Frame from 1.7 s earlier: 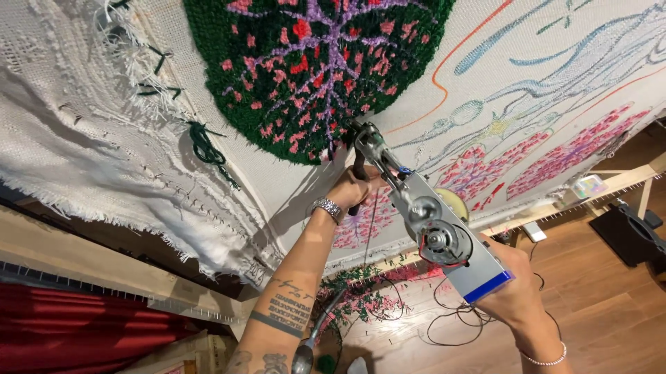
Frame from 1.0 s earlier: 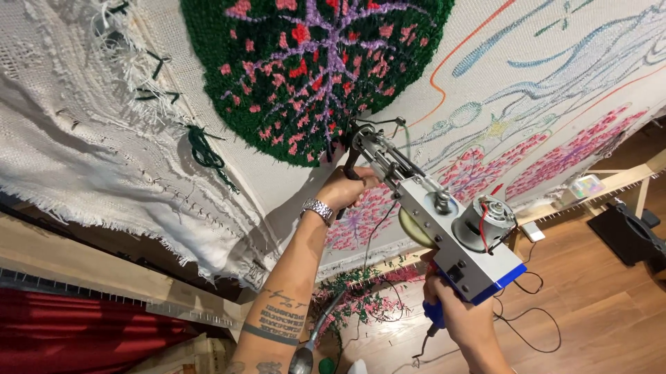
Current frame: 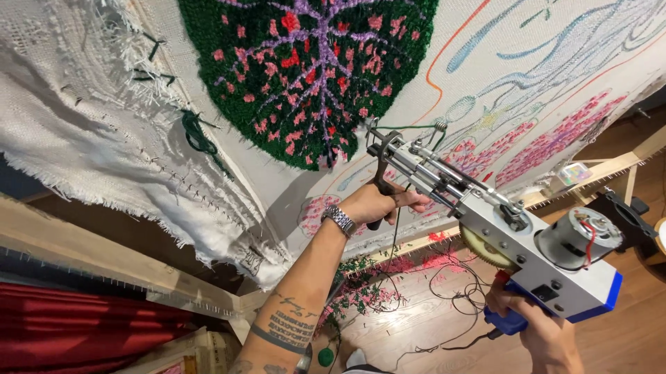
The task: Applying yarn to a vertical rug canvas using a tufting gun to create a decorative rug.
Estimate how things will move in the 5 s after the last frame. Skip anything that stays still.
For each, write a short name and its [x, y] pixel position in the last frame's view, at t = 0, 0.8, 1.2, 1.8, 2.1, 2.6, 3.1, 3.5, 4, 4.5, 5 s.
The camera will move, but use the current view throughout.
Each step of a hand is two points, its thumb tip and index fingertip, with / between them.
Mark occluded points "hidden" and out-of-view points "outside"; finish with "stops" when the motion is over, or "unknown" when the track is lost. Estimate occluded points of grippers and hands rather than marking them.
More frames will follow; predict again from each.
silver and blue tufting gun: [505, 237] [483, 236] [478, 232] [429, 220] [424, 218] [426, 218] [424, 219] [426, 220] [441, 219] [498, 233] [490, 234]
left hand: [418, 194]/[425, 202] [407, 217]/[414, 218] [412, 212]/[408, 218] [365, 180]/[363, 180] [365, 178]/[362, 178] [365, 174]/[362, 176] [358, 175]/[362, 179] [366, 170]/[362, 174] [368, 172]/[370, 166] [408, 201]/[418, 197] [418, 211]/[418, 213]
right hand: [509, 299]/[503, 281] [492, 297]/[491, 284] [485, 291]/[483, 280] [424, 272]/[426, 265] [422, 271]/[424, 268] [423, 271]/[424, 259] [424, 275]/[426, 264] [426, 276]/[426, 268] [438, 278]/[439, 271] [510, 302]/[501, 284] [497, 300]/[496, 283]

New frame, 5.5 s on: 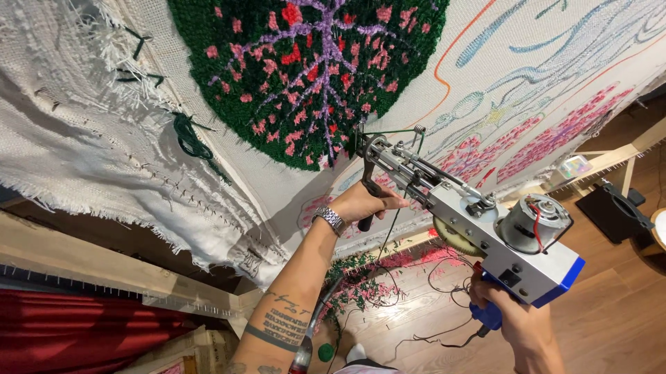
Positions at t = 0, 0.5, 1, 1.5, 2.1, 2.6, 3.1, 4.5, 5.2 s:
silver and blue tufting gun: [477, 222] [441, 206] [426, 201] [473, 204] [505, 223] [484, 225] [468, 214] [432, 212] [440, 217]
left hand: [406, 204]/[401, 208] [384, 174]/[378, 172] [379, 165]/[370, 175] [384, 185]/[392, 174] [419, 205]/[418, 203] [412, 214]/[407, 213] [401, 195]/[402, 197] [363, 173]/[368, 171] [366, 175]/[371, 168]
right hand: [485, 288]/[483, 269] [445, 264]/[449, 262] [441, 260]/[447, 239] [486, 268]/[486, 247] [522, 287]/[518, 267] [500, 289]/[496, 272] [481, 274]/[482, 260] [427, 271]/[426, 263] [439, 279]/[439, 271]

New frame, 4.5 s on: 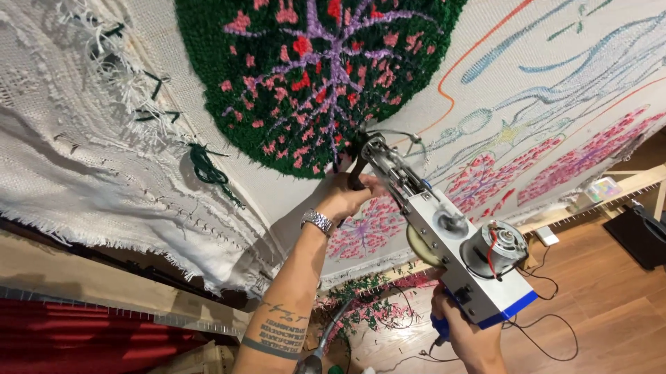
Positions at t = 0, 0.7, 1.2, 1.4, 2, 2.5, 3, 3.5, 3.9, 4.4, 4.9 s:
silver and blue tufting gun: [445, 233] [453, 239] [516, 265] [516, 262] [534, 251] [505, 255] [494, 247] [480, 235] [448, 231] [439, 236] [447, 234]
left hand: [375, 189]/[379, 188] [378, 192]/[383, 184] [415, 223]/[431, 215] [433, 224]/[431, 212] [441, 228]/[440, 227] [424, 244]/[419, 243] [419, 237]/[414, 236] [408, 224]/[404, 224] [387, 191]/[373, 202] [369, 186]/[353, 192] [371, 182]/[354, 189]
right hand: [439, 295]/[439, 287] [452, 305]/[452, 295] [530, 338]/[520, 316] [528, 336]/[519, 317] [538, 328]/[532, 305] [517, 326]/[516, 305] [506, 317]/[504, 300] [485, 301]/[487, 287] [453, 299]/[458, 287] [436, 294]/[434, 282] [443, 298]/[442, 286]

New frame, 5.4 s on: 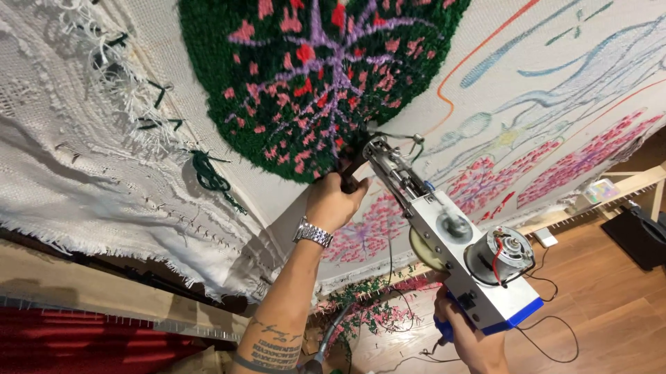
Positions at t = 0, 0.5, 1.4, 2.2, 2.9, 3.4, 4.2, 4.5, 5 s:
silver and blue tufting gun: [447, 235] [464, 240] [519, 258] [500, 241] [452, 231] [450, 233] [457, 231] [466, 236] [534, 263]
left hand: [368, 180]/[352, 191] [377, 189]/[362, 192] [438, 238]/[433, 237] [424, 229]/[421, 231] [384, 189]/[384, 194] [379, 188]/[381, 188] [384, 183]/[380, 183] [394, 187]/[392, 186] [449, 224]/[451, 228]
right hand: [444, 303]/[445, 290] [463, 310]/[465, 296] [529, 336]/[528, 312] [509, 313]/[510, 296] [453, 296]/[457, 289] [449, 300]/[450, 288] [456, 300]/[457, 289] [465, 307]/[467, 296] [535, 334]/[530, 312]

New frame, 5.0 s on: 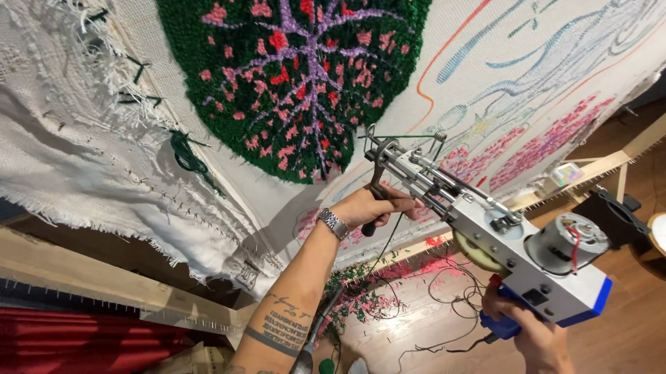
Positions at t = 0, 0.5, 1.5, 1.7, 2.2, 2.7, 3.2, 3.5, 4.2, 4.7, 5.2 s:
silver and blue tufting gun: [496, 236] [480, 230] [448, 214] [431, 214] [427, 217] [437, 215] [446, 216] [475, 224] [488, 233] [476, 224] [441, 213]
left hand: [416, 204]/[420, 209] [409, 218]/[405, 220] [390, 189]/[389, 194] [378, 183]/[377, 190] [374, 187]/[369, 181] [365, 184]/[368, 176] [373, 183]/[369, 171] [393, 200]/[397, 195] [415, 219]/[410, 219] [405, 213]/[406, 214] [383, 185]/[381, 184]
right hand: [504, 303]/[498, 283] [495, 298]/[493, 284] [461, 278]/[463, 262] [438, 277]/[444, 265] [431, 274]/[432, 270] [440, 274]/[438, 263] [448, 280]/[447, 273] [486, 291]/[482, 273] [499, 299]/[496, 280] [488, 287]/[487, 272] [449, 272]/[453, 262]

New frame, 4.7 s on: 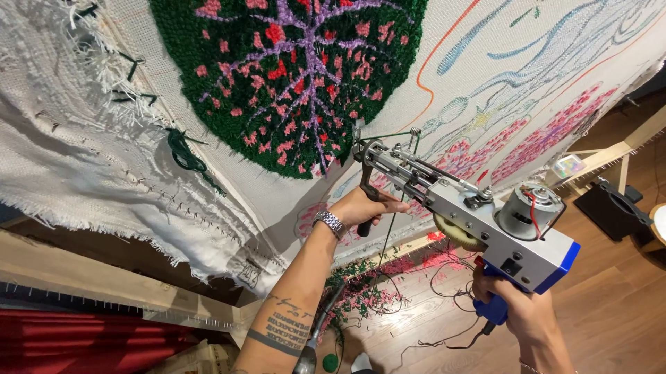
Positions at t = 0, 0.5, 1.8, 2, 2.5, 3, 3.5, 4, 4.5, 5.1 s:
silver and blue tufting gun: [475, 218] [439, 208] [449, 209] [465, 214] [505, 232] [484, 221] [468, 211] [441, 209] [440, 208] [461, 210]
left hand: [403, 208]/[404, 209] [381, 181]/[379, 180] [370, 179]/[376, 174] [394, 188]/[391, 186] [425, 206]/[429, 207] [413, 211]/[407, 212] [404, 199]/[398, 201] [383, 182]/[384, 187] [384, 180]/[378, 181] [388, 187]/[389, 184]
right hand: [488, 281]/[487, 267] [448, 266]/[452, 257] [454, 274]/[453, 262] [475, 281]/[471, 262] [520, 301]/[511, 283] [498, 288]/[494, 268] [481, 274]/[478, 259] [445, 272]/[446, 258] [447, 275]/[447, 262] [469, 277]/[467, 260]

